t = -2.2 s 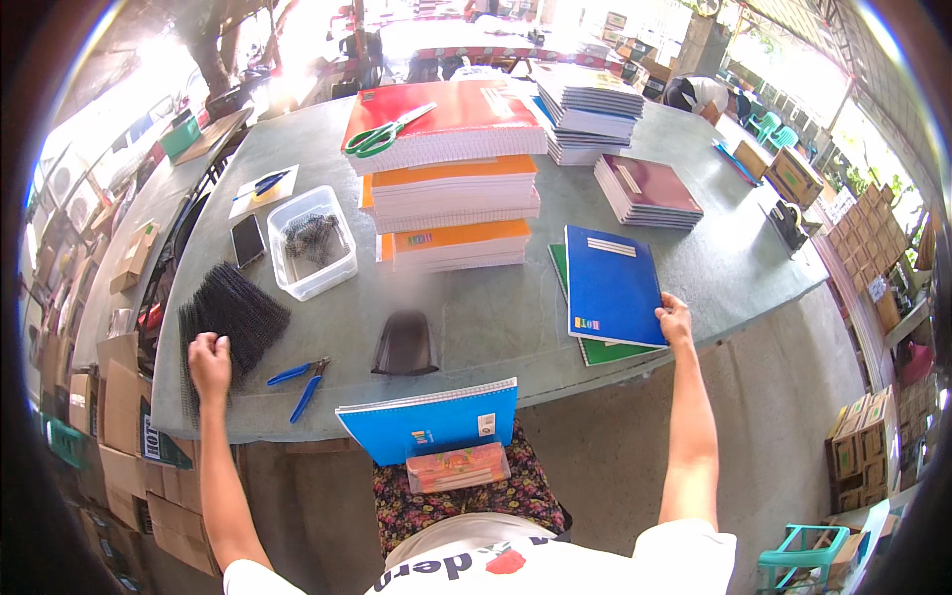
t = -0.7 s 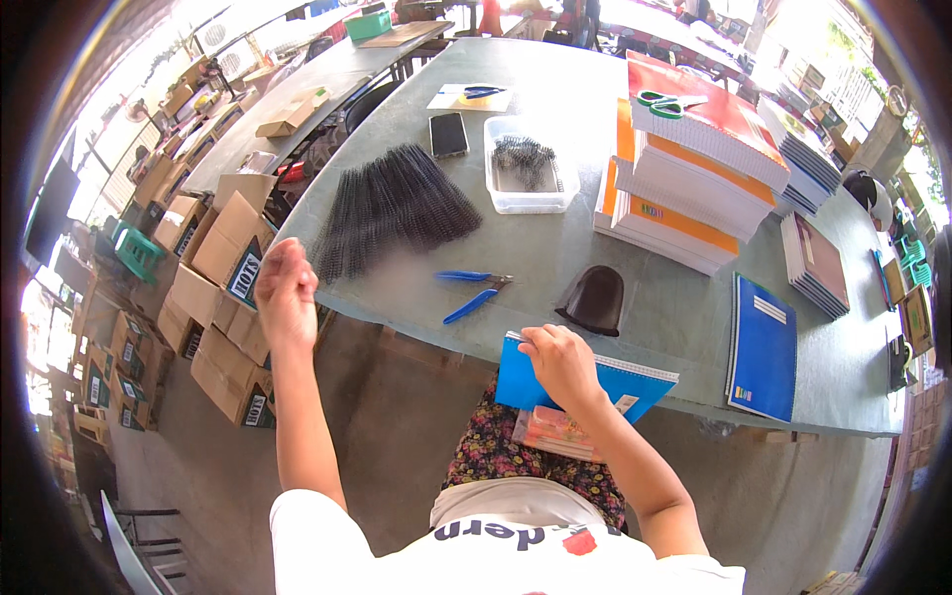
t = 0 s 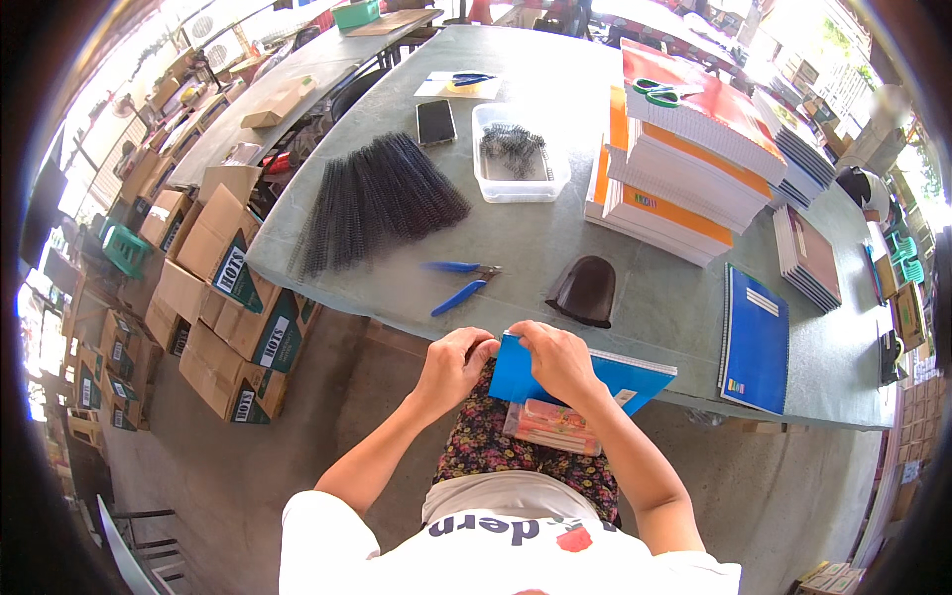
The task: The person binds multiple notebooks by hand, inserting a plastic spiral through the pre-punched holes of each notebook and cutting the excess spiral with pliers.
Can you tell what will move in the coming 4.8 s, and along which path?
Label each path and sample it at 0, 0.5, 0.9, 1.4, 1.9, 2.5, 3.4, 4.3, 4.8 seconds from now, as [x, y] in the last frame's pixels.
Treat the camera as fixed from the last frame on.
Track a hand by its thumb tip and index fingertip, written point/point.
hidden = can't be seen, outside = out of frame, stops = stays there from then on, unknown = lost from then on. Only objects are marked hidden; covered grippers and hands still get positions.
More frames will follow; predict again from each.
light blue notebook: [589, 379] [589, 384] [590, 385] [590, 386] [591, 386] [590, 384] [558, 380] [546, 389] [544, 387]
dark rounded rubber pad: [583, 292] [583, 292] [583, 292] [583, 292] [583, 292] [583, 292] [498, 373] [514, 358] [536, 358]
black plastic spiral coil: [446, 345] [457, 354] [451, 350] [470, 353] [461, 348] [468, 339] [459, 323] [493, 343] [525, 344]
left hand: [492, 346]/[490, 340] [483, 338]/[476, 337] [489, 348]/[488, 346] [487, 356]/[481, 344] [487, 342]/[482, 351] [480, 347]/[473, 336] [479, 351]/[495, 332] [502, 375]/[512, 367] [518, 360]/[535, 347]
right hand: [527, 347]/[512, 332] [516, 358]/[505, 342] [502, 357]/[504, 343] [515, 358]/[512, 346] [514, 358]/[503, 344] [506, 351]/[509, 338] [574, 368]/[583, 355] [574, 377]/[591, 373] [576, 377]/[592, 373]

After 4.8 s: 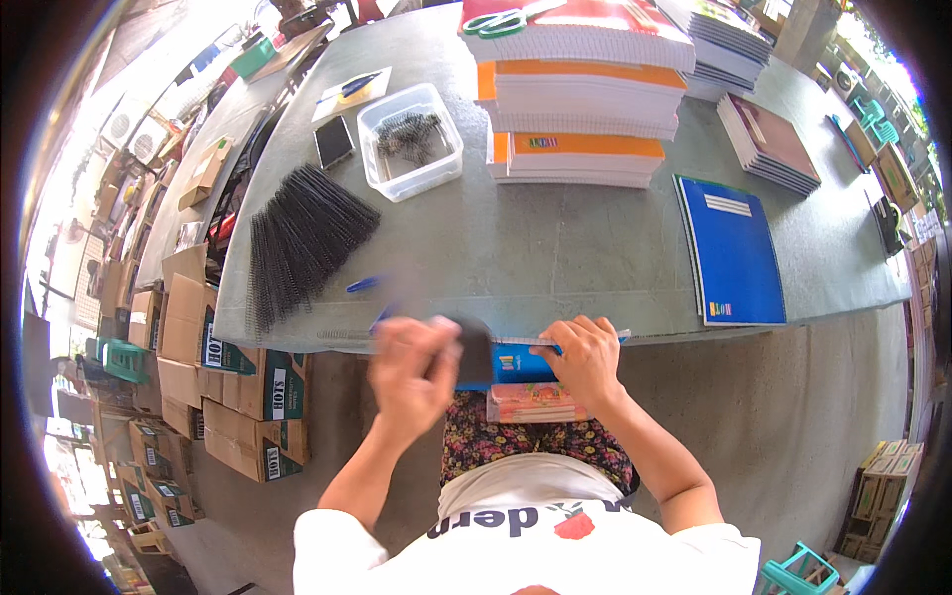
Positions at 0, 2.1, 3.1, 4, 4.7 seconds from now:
dark rounded rubber pad: [470, 351] [576, 388] [522, 267] stops
blue-handled cutting pliers: [381, 293] [381, 293] [381, 293] [412, 363] [417, 373]
black plastic spiral coil: [454, 341] [514, 334] [504, 332] [517, 321] [528, 324]
left hand: [455, 357]/[461, 342] [576, 373]/[594, 350] [578, 338]/[591, 316] [414, 375]/[423, 364] [421, 376]/[429, 372]
right hand: [533, 351]/[547, 343] [611, 323]/[585, 339] [588, 352]/[590, 339] [433, 329]/[407, 322] [437, 333]/[438, 323]

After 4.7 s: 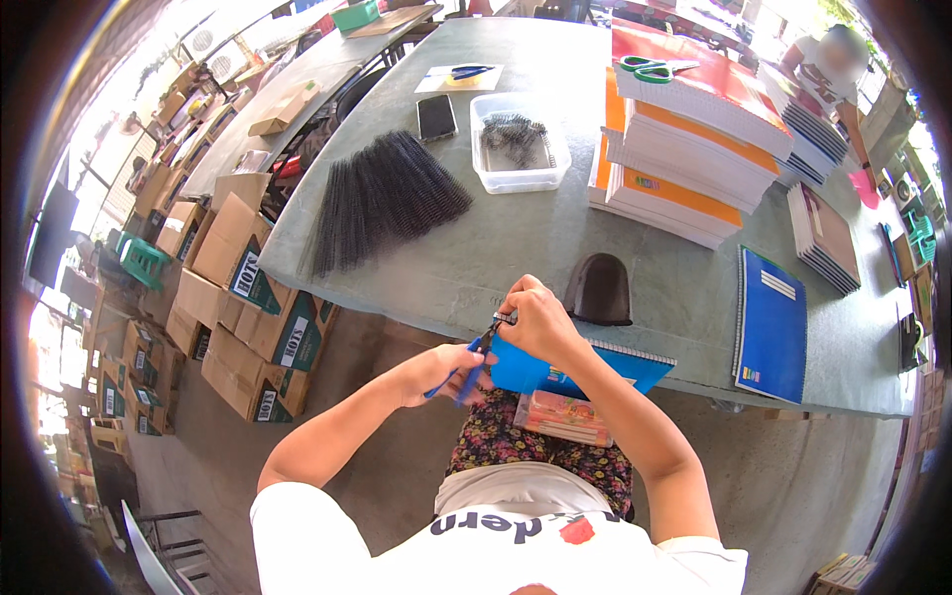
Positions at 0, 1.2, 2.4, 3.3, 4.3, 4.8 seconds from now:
light blue notebook: [577, 372] [567, 369] [800, 402] hidden hidden hidden
dark blue notebook: [772, 324] [772, 324] [777, 327] [776, 343] stops
blue-handled cutting pliers: [474, 357] [461, 276] stops
green-handled scissors: [656, 68] [656, 68] [656, 68] [655, 65] [544, 245] [544, 245]
black plastic spiral coil: [588, 341] [572, 338] [765, 372] hidden hidden hidden
left hand: [475, 361]/[481, 360] [464, 287]/[451, 263] [732, 300]/[726, 292] [651, 79]/[648, 66] [532, 273]/[545, 250] outside
right hand: [502, 325]/[504, 317] [541, 333]/[554, 295] [818, 421]/[821, 416] [783, 182]/[787, 158] [642, 98]/[623, 75] [645, 93]/[649, 67]

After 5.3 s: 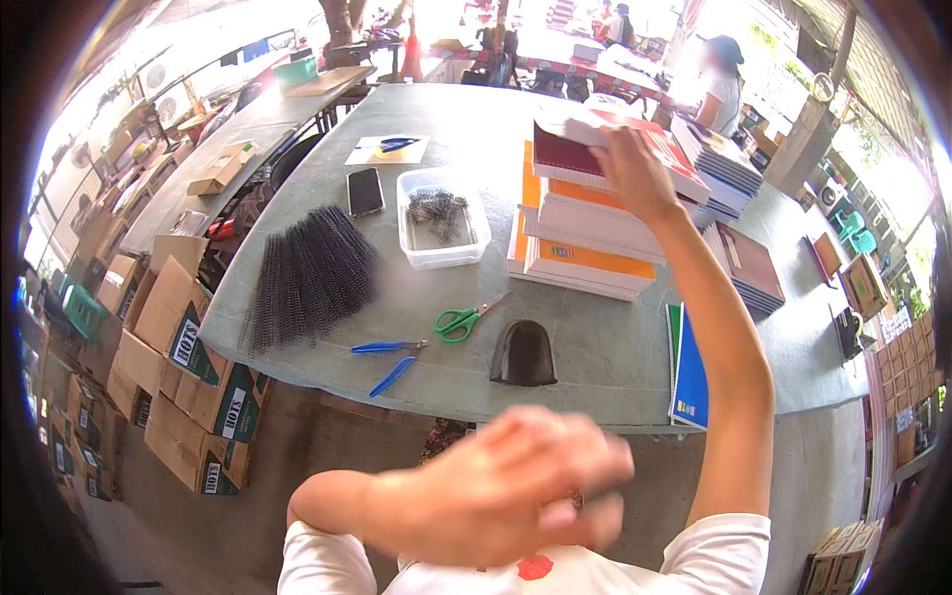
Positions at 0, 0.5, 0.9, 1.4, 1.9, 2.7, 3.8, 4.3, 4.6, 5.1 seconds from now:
bundle of pink-red notebooks: [632, 146] [614, 305] [555, 403] [513, 413] [524, 424] [533, 423] stops
black plastic spiral coil: hidden hidden hidden hidden hidden hidden [262, 323] [249, 323] [317, 355] [275, 318]
black plastic spiral coil: hidden hidden hidden hidden hidden hidden hidden hidden [373, 311] [408, 284]
left hand: [553, 525]/[612, 513] [544, 387]/[536, 341] [499, 436]/[500, 419] [469, 449]/[468, 420] [326, 294]/[321, 310] [298, 288]/[293, 299] [284, 290]/[283, 307] [229, 253]/[232, 252] [338, 327]/[335, 329] [200, 270]/[216, 256]
right hand: [594, 151]/[602, 137] [687, 274]/[681, 213] [579, 428]/[580, 380] [517, 434]/[515, 398] [509, 429]/[512, 389] [516, 447]/[499, 424] [509, 453]/[496, 421] [508, 453]/[498, 430] [508, 451]/[497, 430] [513, 460]/[497, 440]

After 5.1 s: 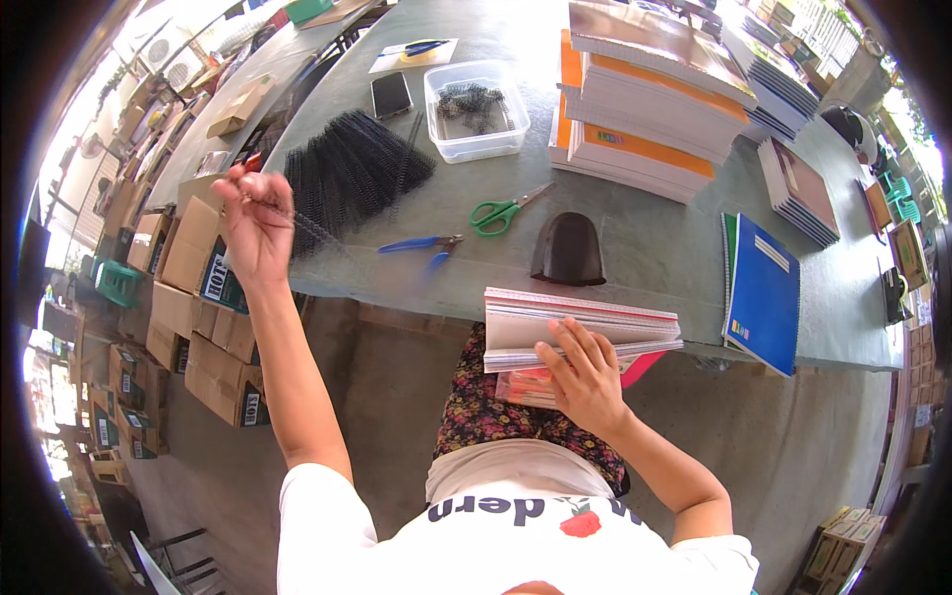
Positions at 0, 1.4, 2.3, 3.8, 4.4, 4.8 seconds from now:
dark rounded rubber pad: [568, 250] [568, 250] [568, 250] [412, 208] [348, 291] [489, 389]
black plastic spiral coil: [295, 222] [405, 310] [428, 331] [414, 318] [428, 320] [437, 321]
left hand: [210, 186]/[226, 167] [457, 303]/[446, 279] [478, 327]/[477, 350] [397, 158]/[396, 127] [276, 243]/[240, 191] [468, 380]/[487, 363]
right hand: [557, 373]/[540, 349] [511, 340]/[513, 317] [511, 331]/[504, 325] [490, 335]/[494, 327] [497, 333]/[500, 323] [551, 333]/[554, 329]

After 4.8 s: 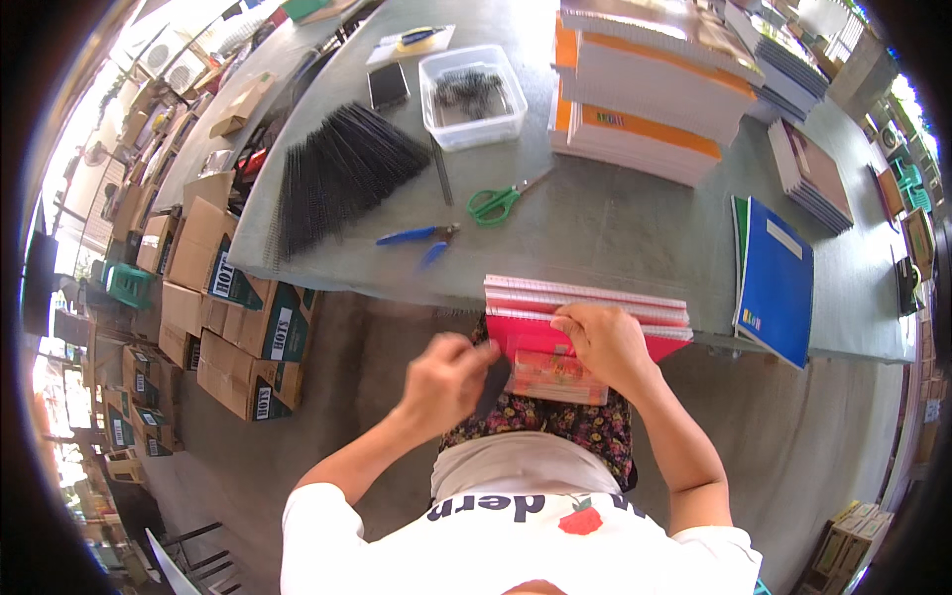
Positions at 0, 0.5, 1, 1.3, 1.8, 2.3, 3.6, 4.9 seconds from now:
dark rounded rubber pad: [491, 381] [485, 351] [427, 238] [463, 233] [463, 233] [443, 198] [526, 340] [621, 354]
black plastic spiral coil: [439, 311] [437, 315] [437, 315] [442, 317] [432, 319] [436, 309] [470, 299] [527, 305]
left hand: [471, 371]/[489, 353] [473, 347]/[476, 329] [401, 217]/[371, 206] [479, 258]/[475, 248] [474, 334]/[461, 324] [427, 171]/[415, 141] [505, 335]/[525, 313] [576, 341]/[598, 326]
right hand: [555, 323]/[559, 318] [550, 328]/[553, 311] [517, 326]/[522, 313] [502, 328]/[511, 315] [501, 328]/[510, 314] [514, 326]/[515, 308] [581, 330]/[590, 325] [654, 336]/[649, 327]

